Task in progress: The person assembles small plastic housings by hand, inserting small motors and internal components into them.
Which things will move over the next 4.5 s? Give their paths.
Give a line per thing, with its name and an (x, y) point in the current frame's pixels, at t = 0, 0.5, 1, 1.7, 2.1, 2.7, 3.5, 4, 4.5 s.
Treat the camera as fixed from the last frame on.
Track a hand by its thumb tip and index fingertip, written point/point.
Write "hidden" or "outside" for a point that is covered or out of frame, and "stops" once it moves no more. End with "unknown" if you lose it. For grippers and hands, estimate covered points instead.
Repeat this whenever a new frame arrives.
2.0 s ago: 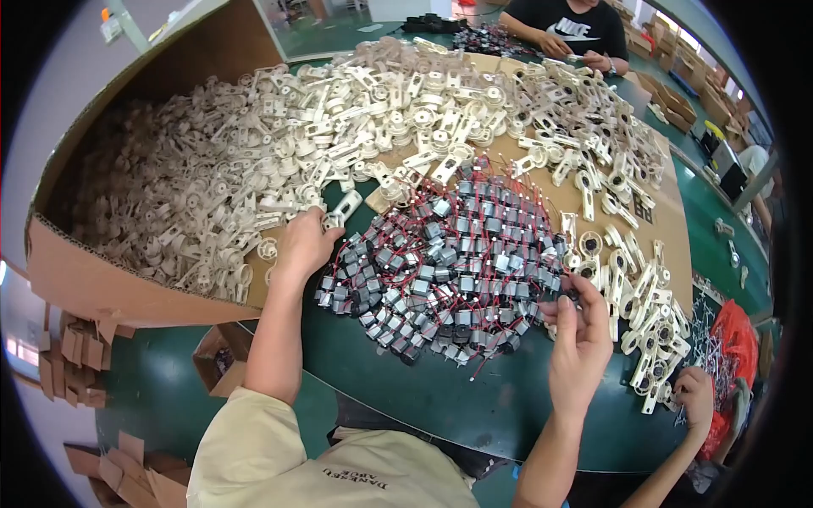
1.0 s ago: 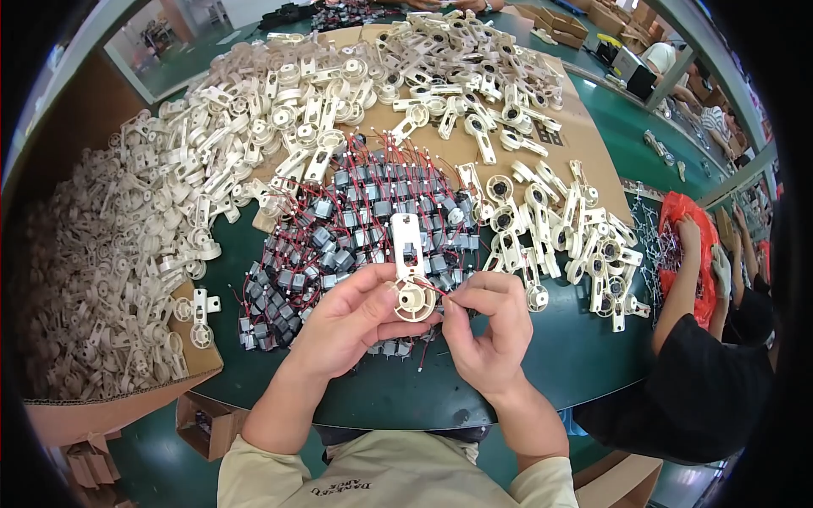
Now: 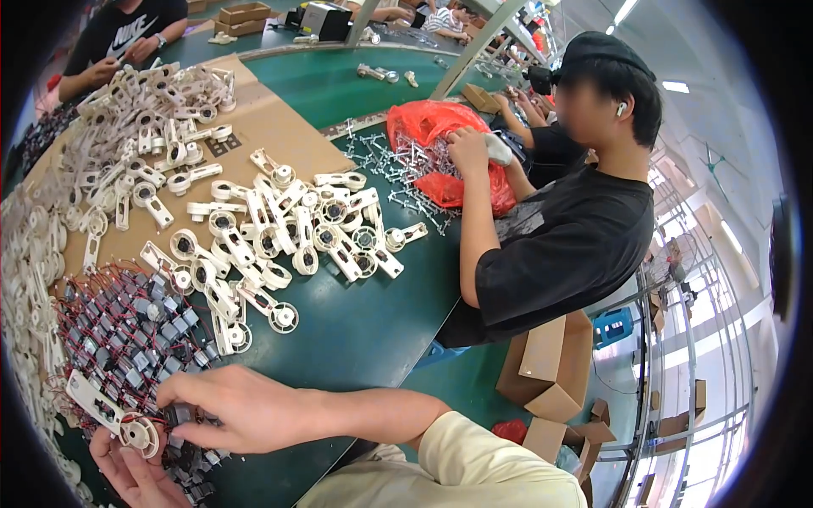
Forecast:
cream plastic housing: (112, 413) (136, 422) (126, 434) (132, 443) (149, 408) (151, 395) (154, 376) (171, 376) (156, 377)
small wired motor: (179, 414) (171, 420) (164, 430) (159, 442) (172, 428) (173, 418) (175, 404) (189, 405) (178, 405)
left hand: (123, 444)/(110, 427) (171, 443)/(142, 422) (165, 447)/(136, 426) (159, 451)/(134, 418) (182, 436)/(153, 404) (163, 423)/(137, 387) (174, 419)/(157, 389) (198, 420)/(173, 398) (183, 420)/(162, 397)
right hand: (194, 434)/(176, 408) (188, 437)/(171, 411) (183, 443)/(170, 413) (182, 437)/(160, 412) (189, 423)/(178, 407) (173, 422)/(166, 402) (185, 398)/(175, 382) (186, 399)/(181, 382) (181, 405)/(170, 384)

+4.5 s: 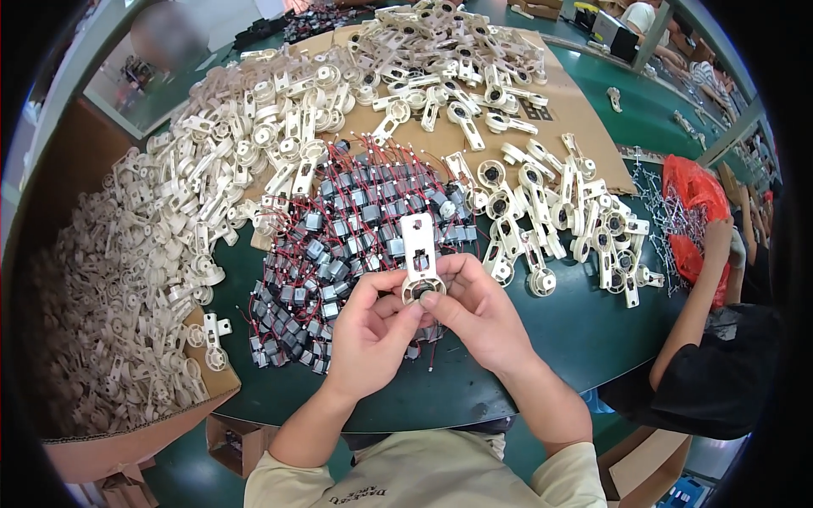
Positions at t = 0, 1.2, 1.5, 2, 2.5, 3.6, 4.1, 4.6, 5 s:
cream plastic housing: hidden hidden hidden hidden (267, 221) (394, 259) (412, 267) (370, 271) (410, 267)
small wired motor: hidden hidden hidden hidden (466, 273) hidden (462, 315) (437, 299) (443, 292)
left hand: (415, 307)/(409, 278) (391, 316)/(397, 286) (392, 318)/(399, 291) (351, 301)/(354, 275) (261, 240)/(248, 210) (384, 310)/(390, 261) (414, 329)/(396, 263) (384, 320)/(352, 262) (419, 323)/(412, 268)
right hand: (431, 295)/(429, 273) (515, 232)/(516, 207) (503, 222)/(496, 195) (491, 239)/(489, 227) (477, 283)/(470, 260) (429, 312)/(433, 311) (429, 312)/(429, 303) (423, 317)/(424, 286) (441, 308)/(440, 277)

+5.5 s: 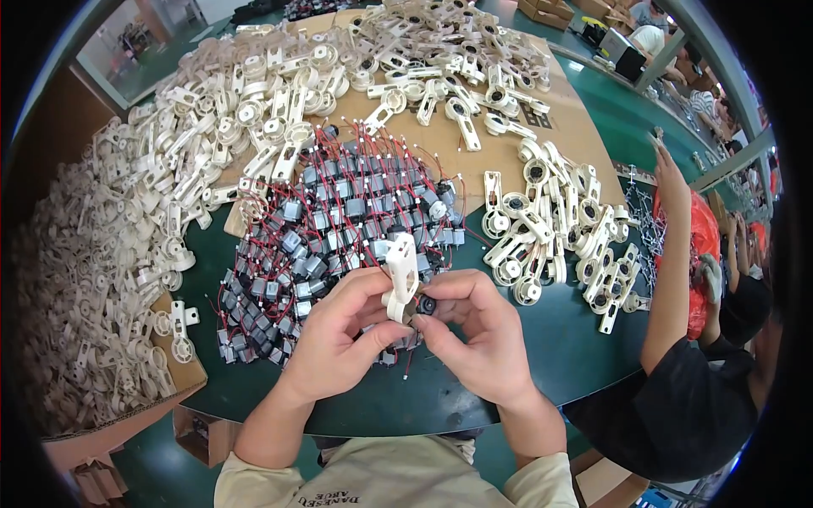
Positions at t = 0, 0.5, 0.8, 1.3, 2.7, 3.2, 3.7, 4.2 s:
cream plastic housing: (401, 277) (385, 277) (380, 291) (392, 288) (413, 272) (443, 261) hidden hidden
small wired motor: (426, 305) (405, 308) (408, 298) (395, 311) (417, 306) (436, 293) hidden hidden
left hand: (401, 331)/(401, 281) (403, 331)/(403, 275) (394, 323)/(400, 280) (393, 322)/(403, 288) (404, 321)/(402, 288) (408, 344)/(401, 287) (290, 151)/(277, 160) (194, 209)/(183, 218)
right hand: (421, 323)/(433, 291) (413, 321)/(417, 296) (426, 311)/(425, 288) (415, 317)/(422, 296) (419, 314)/(420, 284) (442, 300)/(450, 270) (503, 251)/(506, 236) (458, 253)/(462, 221)

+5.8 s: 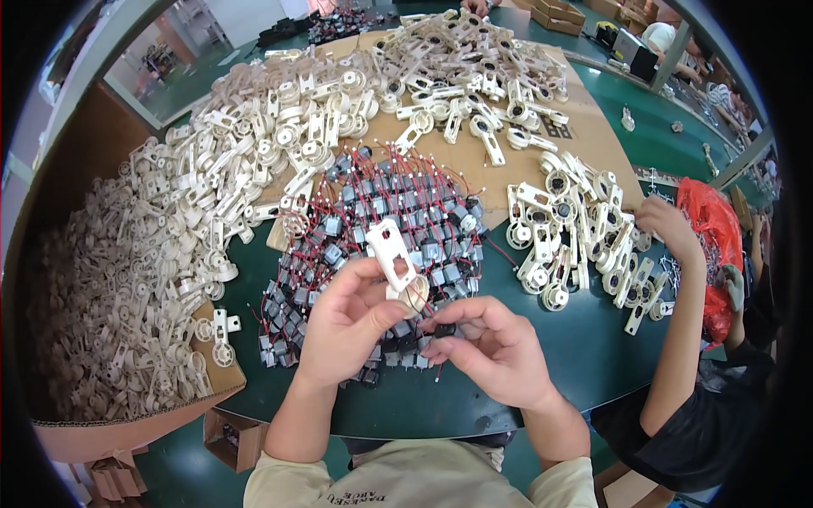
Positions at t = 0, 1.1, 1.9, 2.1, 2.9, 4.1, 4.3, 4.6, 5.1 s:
cream plastic housing: (398, 264) (444, 294) (419, 281) (432, 281) (441, 290) hidden hidden hidden hidden
small wired motor: (445, 330) (457, 312) (436, 311) (433, 315) (451, 316) hidden hidden hidden hidden
left hand: (397, 305)/(394, 264) (442, 332)/(435, 289) (427, 315)/(432, 283) (432, 316)/(439, 283) (451, 329)/(439, 300) (235, 272)/(220, 260) (261, 266)/(253, 251) (248, 256)/(242, 245) (269, 258)/(251, 246)
right hand: (446, 347)/(442, 321) (455, 329)/(465, 300) (454, 319)/(459, 292) (450, 322)/(458, 294) (453, 312)/(456, 293) (549, 252)/(567, 219) (508, 264)/(518, 236) (488, 276)/(493, 247) (489, 271)/(496, 257)

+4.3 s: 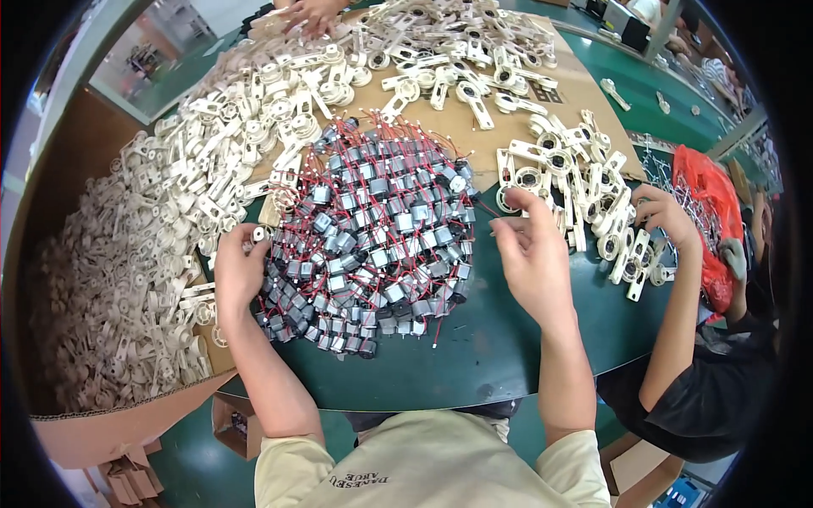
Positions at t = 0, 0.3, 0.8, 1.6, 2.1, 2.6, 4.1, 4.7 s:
cream plastic housing: (255, 237) (253, 237) (248, 235) (249, 203) (364, 221) (384, 228) (400, 239) (377, 238)
small wired motor: hidden hidden (488, 228) (515, 243) (450, 270) (461, 274) (424, 259) (400, 263)
left hand: (255, 247)/(246, 232) (240, 238)/(234, 228) (262, 238)/(243, 228) (260, 229)/(253, 209) (351, 254)/(350, 205) (386, 266)/(375, 213) (410, 289)/(405, 240) (393, 266)/(396, 230)
right hand: (501, 227)/(510, 199) (482, 241)/(486, 211) (483, 236)/(490, 221) (500, 235)/(496, 225) (418, 261)/(431, 256) (427, 263)/(444, 259) (426, 279)/(430, 249) (426, 270)/(420, 236)

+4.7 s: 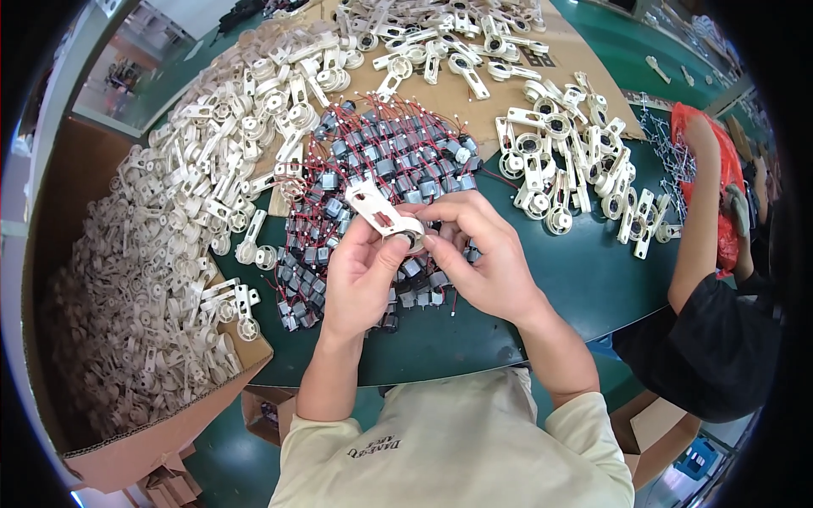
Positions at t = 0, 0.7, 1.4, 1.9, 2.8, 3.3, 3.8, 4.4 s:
cream plastic housing: (385, 216) (419, 206) (409, 215) hidden hidden hidden hidden hidden
small wired motor: (409, 237) (432, 234) (423, 244) hidden hidden hidden hidden hidden
cream plastic housing: hidden hidden hidden hidden (267, 170) (358, 208) (368, 216) (404, 218)
small wired motor: hidden hidden hidden hidden (482, 161) (435, 251) (426, 248) (432, 247)
left hand: (403, 241)/(402, 207) (426, 248)/(415, 216) (426, 253)/(408, 234) (276, 197)/(273, 195) (252, 210)/(276, 177) (357, 239)/(362, 197) (367, 253)/(375, 206) (398, 260)/(391, 213)
right hand: (434, 242)/(425, 211) (431, 233)/(437, 208) (425, 246)/(425, 223) (544, 157)/(557, 133) (483, 192)/(491, 168) (430, 265)/(433, 234) (417, 264)/(430, 241) (426, 261)/(429, 236)

